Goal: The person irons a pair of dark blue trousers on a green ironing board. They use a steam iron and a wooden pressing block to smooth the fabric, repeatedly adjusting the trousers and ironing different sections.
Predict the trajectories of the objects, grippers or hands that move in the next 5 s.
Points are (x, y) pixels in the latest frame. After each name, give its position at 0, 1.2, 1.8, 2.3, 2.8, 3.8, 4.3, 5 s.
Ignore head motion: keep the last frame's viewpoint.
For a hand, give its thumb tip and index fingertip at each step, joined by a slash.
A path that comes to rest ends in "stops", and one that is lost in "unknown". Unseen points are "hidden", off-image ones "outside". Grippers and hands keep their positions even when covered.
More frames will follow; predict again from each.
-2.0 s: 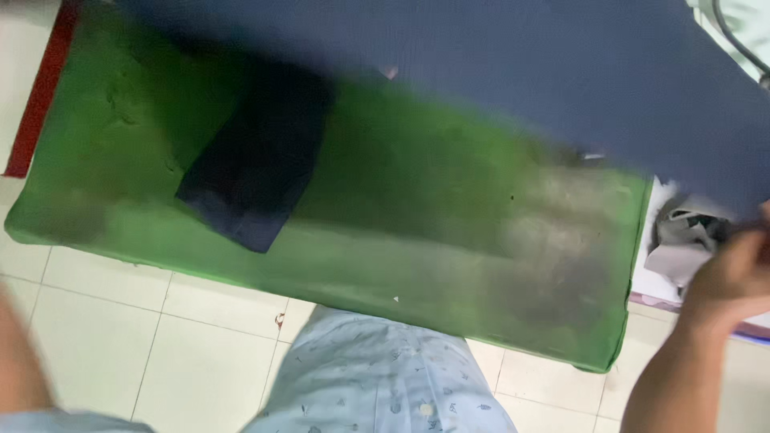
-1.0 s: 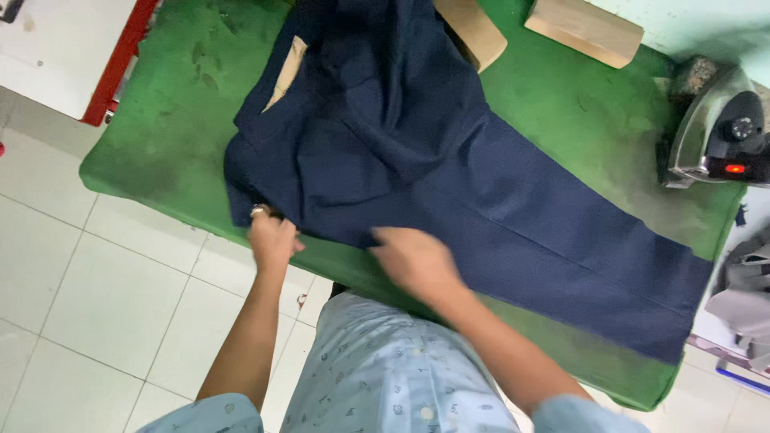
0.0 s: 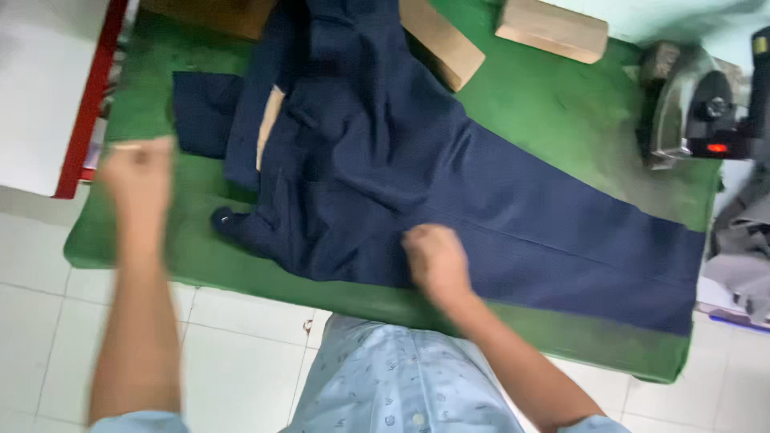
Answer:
dark blue trousers: (415, 192) (421, 179) (414, 182) (395, 174) (401, 193) stops
steam iron: (707, 111) (707, 111) (707, 111) (707, 111) (707, 111) (713, 118) (557, 258) (443, 229)
left hand: (172, 140)/(170, 156) (249, 221)/(222, 229) (213, 205)/(195, 198) (438, 239)/(435, 207) (532, 270)/(539, 245) (517, 266)/(506, 235) (431, 222)/(425, 190) (591, 295)/(592, 271)
right hand: (409, 248)/(406, 249) (357, 237)/(379, 193) (367, 239)/(385, 197) (590, 262)/(630, 248) (661, 290)/(705, 285) (737, 67)/(754, 71) (548, 271)/(565, 256) (419, 253)/(438, 220)

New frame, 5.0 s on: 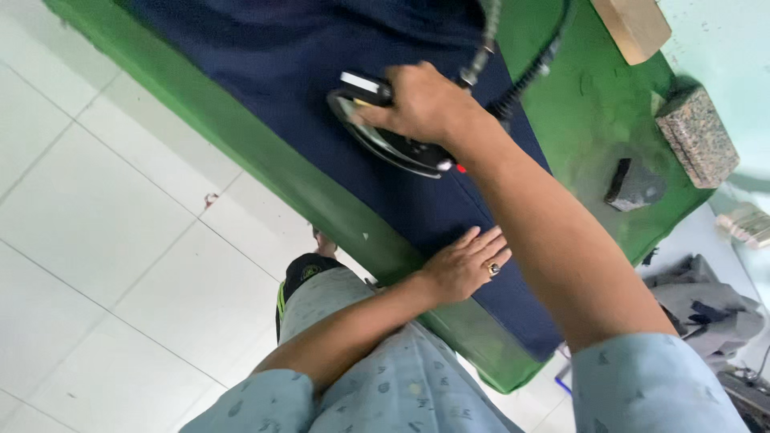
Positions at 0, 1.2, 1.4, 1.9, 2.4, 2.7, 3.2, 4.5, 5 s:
steam iron: (397, 126) (528, 270) (492, 211) (492, 221) (536, 327) (496, 292) (372, 174) (468, 268) (475, 281)
left hand: (494, 279)/(510, 257) (573, 378)/(585, 324) (577, 365)/(569, 326) (557, 350)/(567, 304) (530, 385)/(520, 371) (434, 202)/(433, 163) (263, 95)/(279, 52) (404, 137)/(403, 129) (264, 2)/(251, 18)
right hand: (356, 126)/(398, 109) (512, 263)/(544, 260) (473, 198)/(505, 195) (471, 220)/(494, 214) (517, 325)/(540, 321) (483, 279)/(503, 289) (337, 161)/(372, 176) (449, 277)/(467, 279) (458, 284)/(472, 284)

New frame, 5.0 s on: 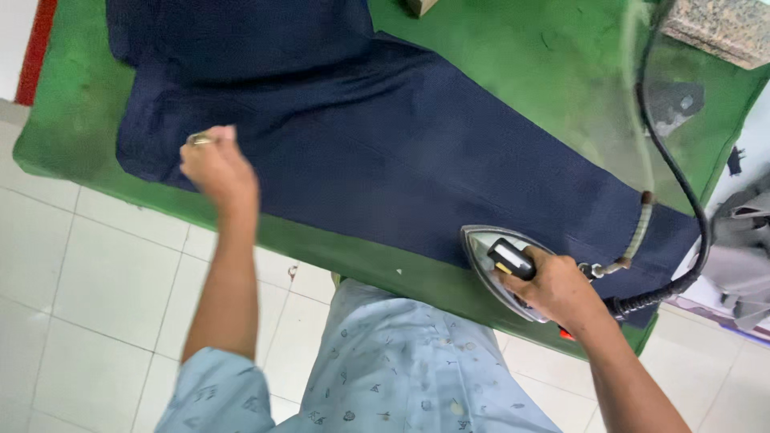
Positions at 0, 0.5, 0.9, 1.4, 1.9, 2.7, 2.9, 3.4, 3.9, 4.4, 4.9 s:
steam iron: (517, 274) (411, 170) (359, 157) (294, 213) (506, 250) (502, 237) (518, 226) (599, 249) (543, 261) (518, 222) (645, 182)
wooden pressing block: (420, 6) (420, 6) (420, 6) (420, 6) (420, 6) outside (241, 12) (362, 250) (305, 222) (388, 228) (483, 260)
left hand: (246, 131)/(243, 145) (335, 136)/(328, 137) (257, 176)/(255, 158) (155, 176)/(124, 145) (399, 217)/(401, 171) outside (247, 36)/outside (377, 273)/(396, 239) (324, 245)/(333, 210) (401, 265)/(414, 239) (499, 300)/(514, 272)
right hand: (499, 285)/(517, 278) (384, 172)/(407, 162) (323, 162)/(355, 150) (229, 237)/(265, 227) (486, 277)/(494, 263) (445, 263)/(486, 245) (490, 256)/(506, 251) (566, 279)/(572, 266) (483, 292)/(506, 266) (494, 215)/(510, 213) (621, 179)/(630, 171)

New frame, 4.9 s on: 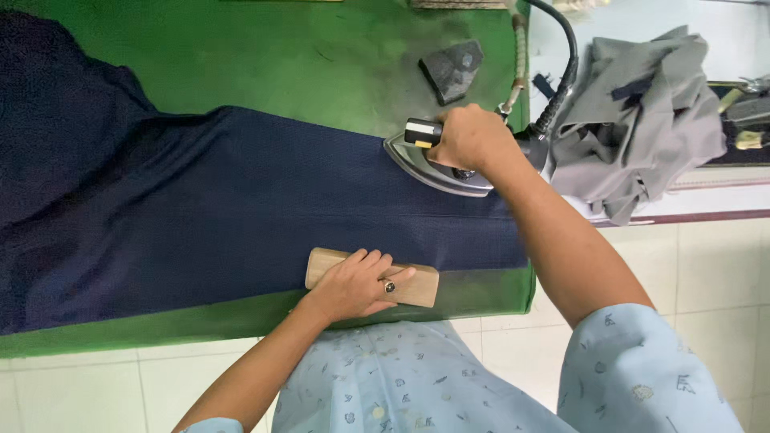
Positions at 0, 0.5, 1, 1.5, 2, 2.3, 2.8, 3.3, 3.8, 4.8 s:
dark blue trousers: (162, 210) (162, 210) (162, 210) (162, 210) (162, 210) (162, 210) (162, 210) (162, 210) (184, 228) (160, 270)
steam iron: (457, 154) (453, 152) (439, 190) (529, 157) (468, 32) (455, 29) (461, 32) stops
wooden pressing block: (373, 278) (303, 171) (279, 144) (372, 169) (454, 177) (426, 193) (246, 287) outside outside outside
left hand: (395, 313)/(397, 280) (345, 185)/(326, 153) (318, 137)/(284, 101) (404, 191)/(401, 158) (477, 199)/(491, 157) (447, 222)/(458, 180) (277, 294)/(246, 264) outside (21, 376)/(23, 384) outside
right hand: (430, 164)/(441, 150) (415, 154)/(437, 142) (396, 181)/(428, 173) (494, 141)/(521, 134) outside (464, 1)/outside (473, 96)/(484, 64) (436, 248)/(467, 230) (509, 239)/(544, 254) (453, 248)/(491, 240)

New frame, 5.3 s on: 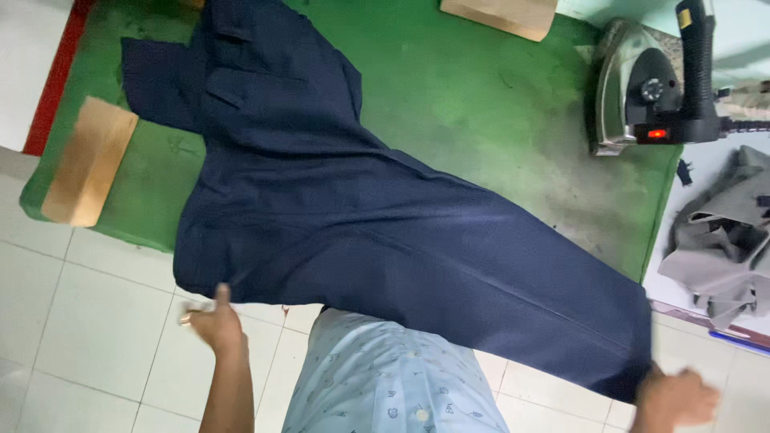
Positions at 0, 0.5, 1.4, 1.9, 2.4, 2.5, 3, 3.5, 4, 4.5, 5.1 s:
dark blue trousers: (373, 223) (376, 212) (380, 183) (372, 200) (375, 192) stops
steam iron: (650, 90) (650, 90) (650, 90) (650, 90) (650, 90) (650, 90) (655, 130) (486, 183) (427, 121) (413, 214) (471, 268)
left hand: (220, 287)/(186, 303) (264, 144)/(243, 130) (305, 26)/(277, 15) (410, 121)/(411, 102) (434, 149)/(409, 114) (436, 159)/(417, 124) (421, 149)/(404, 126) (403, 140)/(390, 115) (423, 251)/(415, 213) (375, 258)/(375, 243) (426, 241)/(422, 204)
right hand: (647, 355)/(685, 372) (413, 228)/(421, 207) (383, 173)/(399, 135) (403, 172)/(412, 138) (623, 243)/(676, 247) (665, 170)/(724, 163) (672, 96)/(671, 150) (457, 166)/(491, 185) (390, 96)/(423, 113) (394, 167)/(413, 197) (452, 256)/(478, 254)

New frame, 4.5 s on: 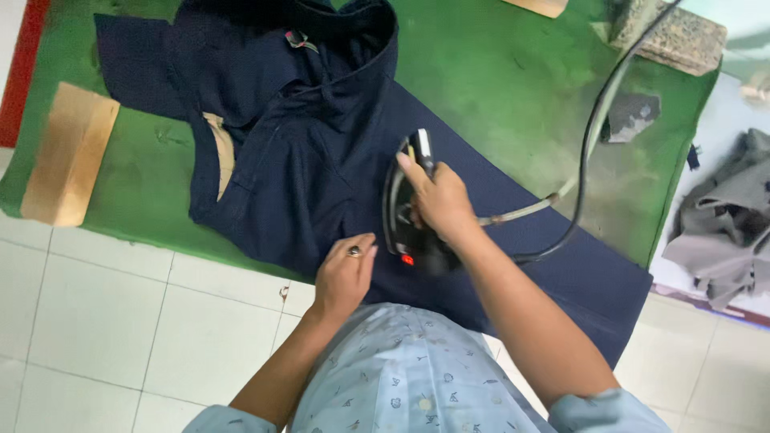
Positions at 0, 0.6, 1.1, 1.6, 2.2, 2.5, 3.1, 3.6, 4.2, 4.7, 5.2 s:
steam iron: (419, 210) (476, 265) (547, 262) (443, 143) (537, 229) (603, 261) (471, 149) (448, 140) (595, 244) (594, 235) (688, 95)
wooden pressing block: (70, 154) (70, 154) (70, 154) (70, 154) (70, 154) (70, 154) (76, 150) (219, 118) (463, 138) (488, 146) (557, 203)
left hand: (377, 255)/(376, 240) (431, 238)/(427, 199) (452, 209)/(446, 167) (385, 137)/(386, 112) (381, 171)/(390, 155) (378, 163)/(385, 148) (120, 147)/(36, 125) (177, 122)/(236, 115) (465, 180)/(487, 157) (491, 194)/(481, 166) (547, 243)/(593, 228)
right hand: (399, 163)/(417, 192) (459, 254)/(485, 249) (524, 272)/(547, 265) (399, 113)/(434, 128) (529, 236)/(541, 225) (599, 262)/(610, 261) (452, 130)/(463, 136) (430, 123)/(440, 128) (581, 248)/(586, 240) (583, 230)/(591, 224) (724, 31)/(727, 45)

